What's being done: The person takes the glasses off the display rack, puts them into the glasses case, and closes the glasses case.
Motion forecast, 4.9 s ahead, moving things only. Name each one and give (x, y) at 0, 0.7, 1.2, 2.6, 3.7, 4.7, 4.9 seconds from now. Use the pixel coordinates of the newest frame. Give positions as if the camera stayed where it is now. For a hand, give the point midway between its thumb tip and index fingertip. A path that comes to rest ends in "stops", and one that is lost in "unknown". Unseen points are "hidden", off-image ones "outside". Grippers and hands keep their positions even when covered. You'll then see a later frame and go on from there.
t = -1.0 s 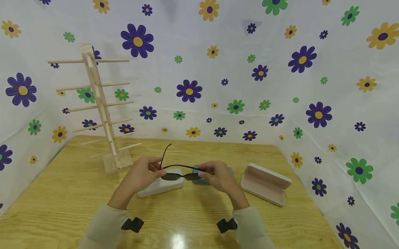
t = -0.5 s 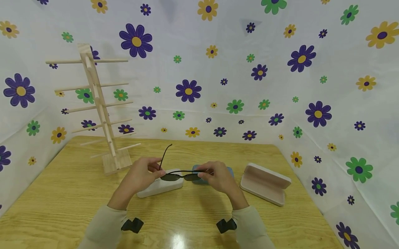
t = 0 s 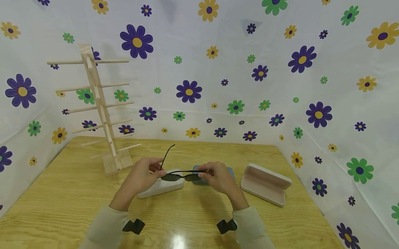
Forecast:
black sunglasses: (182, 176) (182, 177) (182, 176) (186, 174) (198, 173) (224, 173) (230, 173)
left hand: (167, 164) (170, 167) (171, 170) (173, 167) (184, 165) (208, 165) (214, 166)
right hand: (198, 171) (199, 171) (199, 170) (203, 167) (215, 166) (241, 167) (246, 169)

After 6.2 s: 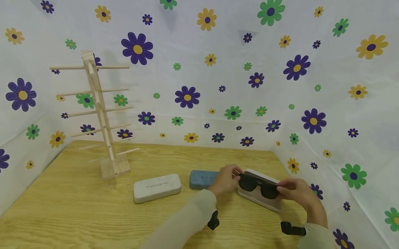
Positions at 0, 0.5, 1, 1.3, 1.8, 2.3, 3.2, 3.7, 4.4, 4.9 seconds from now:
black sunglasses: (259, 185) (263, 191) (262, 193) stops
left hand: (241, 174) (246, 179) (243, 181) (243, 183) (244, 183) (242, 176) (249, 170) (248, 174) (246, 180) (246, 181)
right hand: (275, 185) (279, 190) (278, 192) (278, 194) (278, 194) (280, 192) (282, 183) (280, 187) (279, 192) (278, 194)

